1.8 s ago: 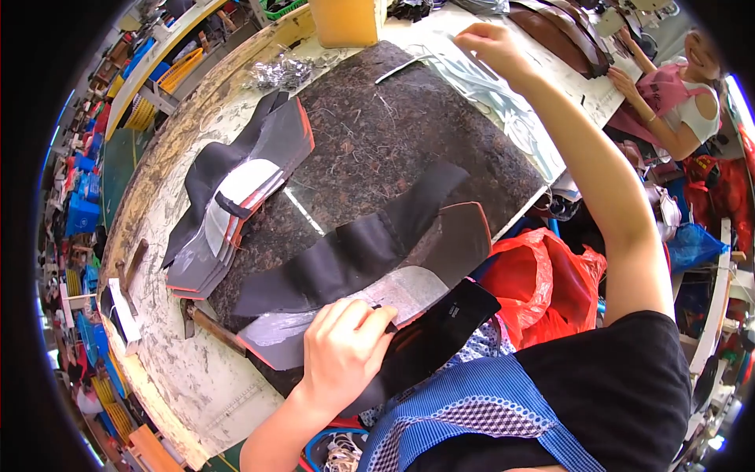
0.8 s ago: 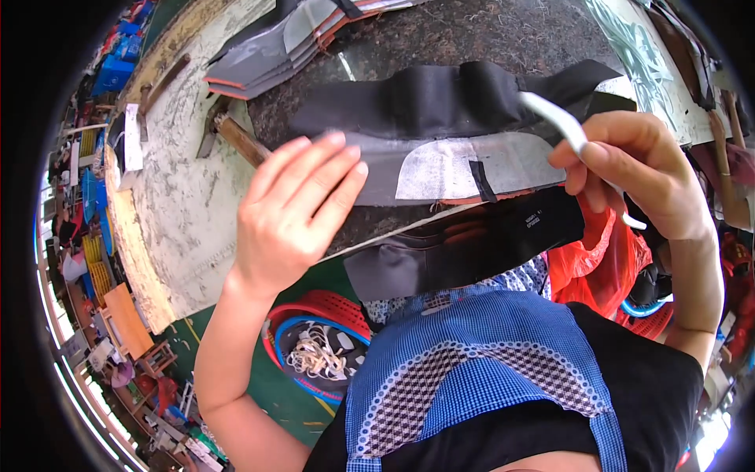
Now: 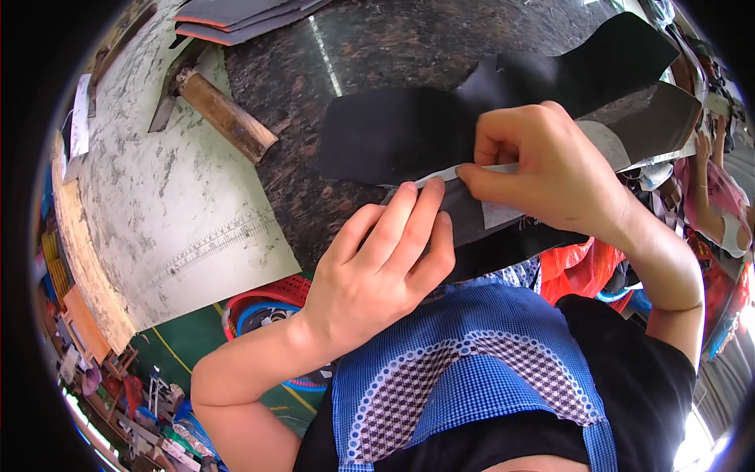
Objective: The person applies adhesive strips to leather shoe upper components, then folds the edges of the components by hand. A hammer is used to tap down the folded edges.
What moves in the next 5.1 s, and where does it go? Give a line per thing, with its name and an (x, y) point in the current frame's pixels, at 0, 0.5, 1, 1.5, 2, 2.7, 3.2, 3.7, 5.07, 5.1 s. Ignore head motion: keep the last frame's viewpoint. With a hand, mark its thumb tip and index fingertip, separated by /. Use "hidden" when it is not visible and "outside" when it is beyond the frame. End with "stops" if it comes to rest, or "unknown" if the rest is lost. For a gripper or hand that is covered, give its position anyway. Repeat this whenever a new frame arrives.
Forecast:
black and grey leather shoe upper: (484, 147) (484, 140) (474, 129) (473, 131) (522, 128) (488, 173) (520, 161) (462, 168) (464, 242) (479, 234)
black and grey leather shoe upper: (242, 9) (242, 9) (242, 9) (242, 9) (242, 9) (242, 9) (242, 9) (242, 9) outside outside
white adhesive strip: (472, 171) (495, 154) (491, 133) (481, 135) (524, 123) (418, 182) hidden hidden hidden hidden
left hand: (423, 243)/(432, 223) (489, 236)/(508, 167) (500, 198)/(522, 148) (538, 190)/(569, 119) (553, 96)/(538, 65) (562, 182)/(554, 177) (468, 142)/(492, 127) (381, 160)/(408, 124) outside outside
right hand: (476, 171)/(500, 166) (551, 135)/(565, 122) (585, 128)/(589, 125) (589, 114)/(592, 112) (587, 147)/(591, 110) (608, 128)/(602, 107) (587, 168)/(570, 148) (484, 194)/(471, 141) (494, 280)/(490, 265) (515, 270)/(509, 253)

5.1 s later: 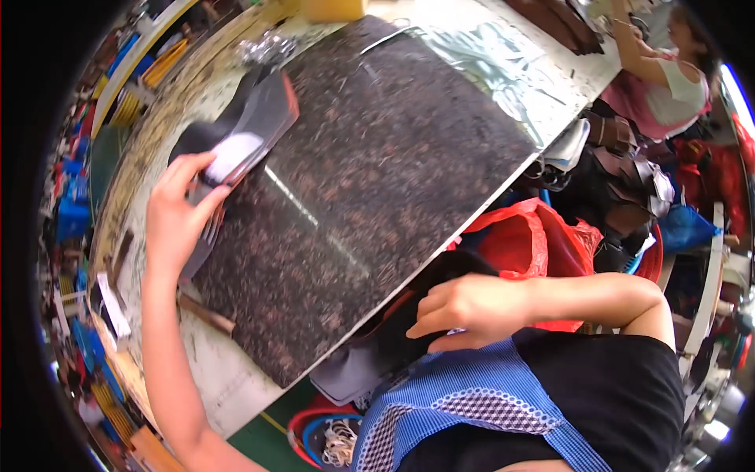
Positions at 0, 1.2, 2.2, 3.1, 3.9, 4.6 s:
black and grey leather shoe upper: (395, 324) (410, 341) stops
black and grey leather shoe upper: (230, 147) (345, 238) (360, 264) (361, 258) (324, 258) (374, 285)
white adhesive strip: hidden (603, 94) (351, 289) (357, 259) (307, 283) hidden
left hand: (216, 192)/(210, 161) (308, 328)/(322, 315) (354, 348)/(350, 326) (379, 300)/(375, 258) (433, 235)/(400, 181) (432, 262)/(423, 261)
right hand: (441, 338)/(431, 326) (602, 56)/(590, 44) (356, 287)/(361, 271) (432, 197)/(450, 184) (452, 211)/(429, 184) (440, 163)/(447, 156)

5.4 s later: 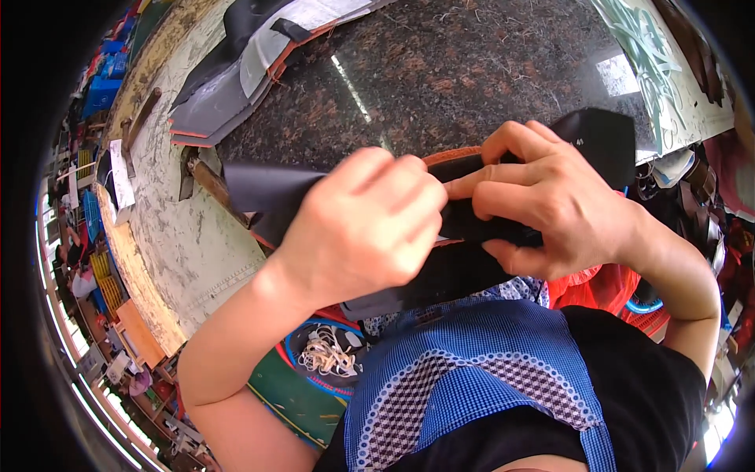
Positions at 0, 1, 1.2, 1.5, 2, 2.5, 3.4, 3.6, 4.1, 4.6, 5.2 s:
black and grey leather shoe upper: (454, 201) (381, 225) (405, 222) (449, 211) (461, 203) (445, 277) (480, 262) stops
black and grey leather shoe upper: (265, 29) (265, 29) (265, 29) (265, 29) (265, 29) (265, 29) (440, 157) (437, 170) (434, 168) (460, 196) (444, 183)
white adhesive strip: hidden hidden hidden hidden hidden hidden hidden hidden outside (724, 111) (401, 236)
left hand: (400, 215)/(416, 196) (302, 251)/(324, 206) (319, 279)/(332, 217) (420, 262)/(444, 207) (432, 248)/(453, 219) (402, 154)/(400, 133) (434, 228)/(455, 209) (435, 242)/(450, 224) (443, 247)/(458, 223) (370, 270)/(378, 245) (395, 284)/(397, 261)
right hand: (511, 237)/(508, 209) (449, 249)/(394, 222) (485, 244)/(456, 217) (512, 217)/(491, 192) (495, 240)/(470, 209) (482, 302)/(469, 289) (625, 28)/(628, 28) (638, 12)/(636, 8) outside unknown

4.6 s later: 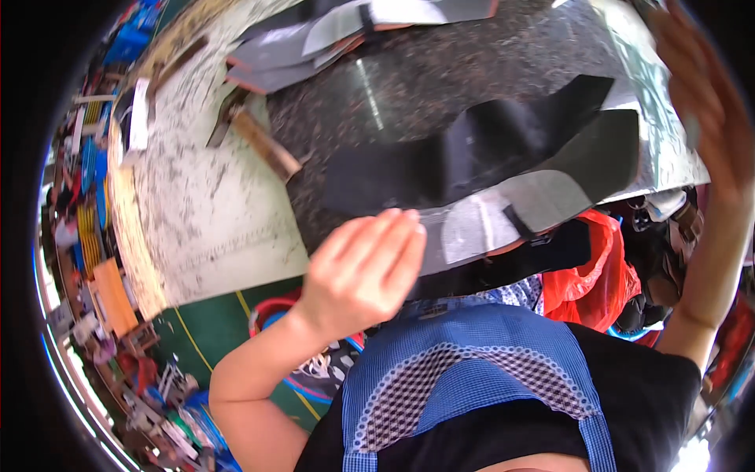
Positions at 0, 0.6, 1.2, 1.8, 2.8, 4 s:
black and grey leather shoe upper: (484, 195) (471, 183) (466, 195) (463, 189) (459, 170) (465, 175)
white adhesive strip: (694, 130) (433, 219) (473, 197) (465, 196) (421, 183) (450, 181)
white adhesive strip: hidden hidden hidden hidden (641, 95) (526, 247)
left hand: (396, 250)/(411, 225) (409, 273)/(420, 247) (439, 275)/(454, 214) (497, 240)/(508, 202) (474, 220)/(496, 184) (528, 256)/(518, 252)

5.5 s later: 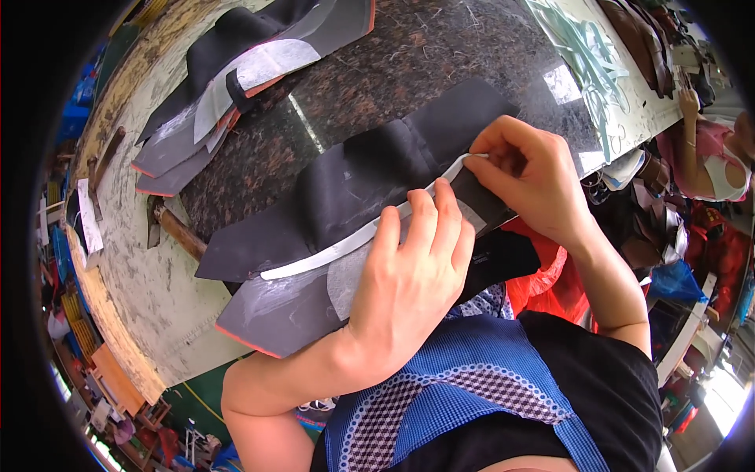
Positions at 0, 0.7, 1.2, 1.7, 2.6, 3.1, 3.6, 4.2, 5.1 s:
black and grey leather shoe upper: (372, 218) (364, 217) (378, 227) (388, 253) (375, 265) (334, 282) (345, 281) (398, 263) (447, 294)
black and grey leather shoe upper: (242, 65) (242, 65) (242, 65) (242, 65) (242, 65) (242, 65) (242, 65) (242, 65) (183, 23)
white adhesive strip: (348, 244) (344, 242) (309, 265) (315, 292) hidden hidden hidden hidden hidden
white adhesive strip: (446, 177) (470, 151) hidden hidden hidden hidden hidden hidden hidden
left hand: (434, 243)/(438, 210) (460, 243)/(465, 159) (433, 220)/(432, 233) (463, 232)/(456, 235) (318, 269)/(324, 247) (266, 290)/(278, 266) (277, 322)/(286, 275) (367, 292)/(375, 257) (135, 60)/(141, 41)
right hand: (476, 160)/(485, 147) (493, 185)/(485, 151) (496, 183)/(488, 163) (494, 145)/(494, 126) (460, 266)/(436, 234) (404, 282)/(333, 256) (437, 274)/(390, 263) (429, 295)/(422, 284) (614, 17)/(587, 11)

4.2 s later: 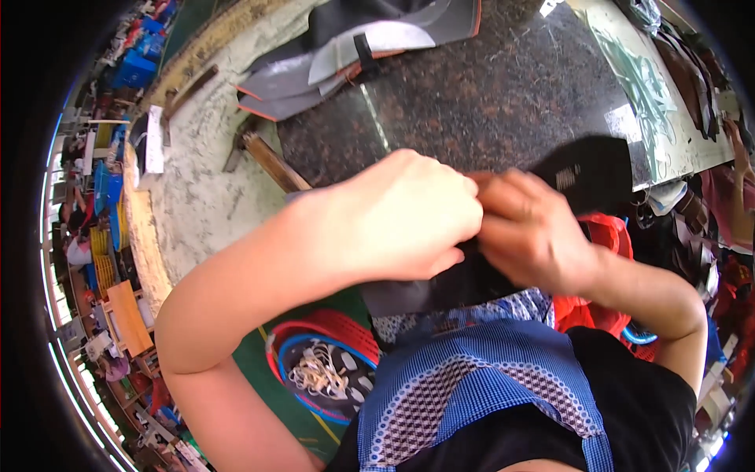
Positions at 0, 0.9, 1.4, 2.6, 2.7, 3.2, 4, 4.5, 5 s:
black and grey leather shoe upper: (478, 224) (515, 264) stops
black and grey leather shoe upper: (354, 38) outside (459, 176) (443, 196) (446, 199) (454, 190) (453, 170) stops
black and grey leather shoe upper: hidden (314, 19) (329, 62) stops
white adhesive strip: hidden (662, 78) (687, 112) (468, 212) (471, 201) (473, 192) (460, 180) (455, 182) (443, 190)
left hand: (443, 247)/(457, 217) outside (487, 238)/(505, 217) (415, 285)/(424, 252) (429, 291)/(430, 240) (472, 239)/(488, 190) (474, 228)/(484, 196) (473, 228)/(495, 179) (502, 235)/(520, 162)
right hand: (498, 264)/(495, 250) (667, 52)/(646, 45) (692, 70)/(664, 52) (484, 204)/(501, 196) (494, 184)/(505, 177) (528, 158)/(546, 152) (549, 178)/(554, 165) (549, 159)/(556, 155) (549, 148)/(557, 149)

